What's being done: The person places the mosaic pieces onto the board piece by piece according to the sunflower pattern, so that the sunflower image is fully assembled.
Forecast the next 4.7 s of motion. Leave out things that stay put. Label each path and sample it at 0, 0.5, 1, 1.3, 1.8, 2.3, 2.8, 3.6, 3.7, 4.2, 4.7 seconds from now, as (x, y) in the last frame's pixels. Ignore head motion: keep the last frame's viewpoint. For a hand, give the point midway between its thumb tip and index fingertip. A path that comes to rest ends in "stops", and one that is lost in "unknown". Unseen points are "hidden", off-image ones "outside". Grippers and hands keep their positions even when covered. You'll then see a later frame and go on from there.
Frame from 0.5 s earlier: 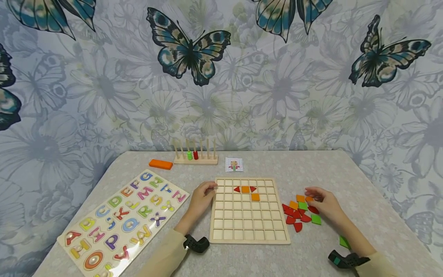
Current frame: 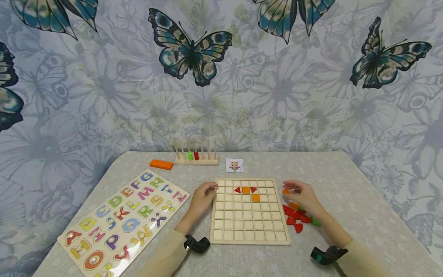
orange round tile: (285, 192) (251, 192) (247, 197) stops
orange square tile: (301, 199) (301, 199) (301, 199) (301, 199) (301, 199) (301, 199) (301, 199) (301, 197) (301, 197) (276, 194) (254, 194)
right hand: (277, 188) (243, 190) (240, 193) (240, 192) (256, 189) (285, 191) (295, 194) (295, 194) (295, 194) (270, 192) (248, 192)

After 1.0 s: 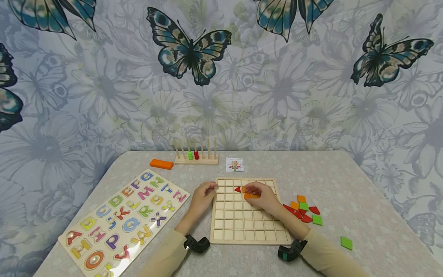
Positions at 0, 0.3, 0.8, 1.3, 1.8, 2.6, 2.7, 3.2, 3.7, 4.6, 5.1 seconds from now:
orange square tile: (301, 199) (301, 199) (301, 199) (301, 199) (301, 199) (301, 196) (301, 196) (276, 194) (254, 194) (242, 197) (238, 197)
right hand: (240, 193) (240, 192) (256, 189) (285, 191) (295, 193) (296, 194) (295, 193) (270, 191) (248, 192) (237, 194) (232, 196)

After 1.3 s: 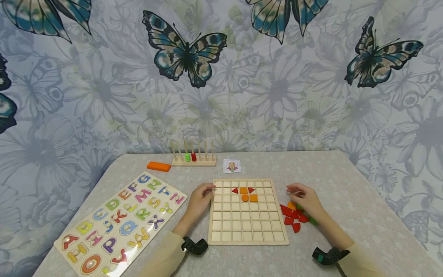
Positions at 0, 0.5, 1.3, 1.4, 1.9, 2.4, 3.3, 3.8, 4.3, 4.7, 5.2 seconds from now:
orange square tile: (298, 199) (298, 199) (298, 196) (298, 196) (273, 194) (251, 194) (239, 198) (235, 198) stops
right hand: (282, 191) (292, 193) (293, 194) (292, 193) (267, 192) (245, 192) (235, 195) (229, 197) (229, 196) (230, 195) (245, 193)

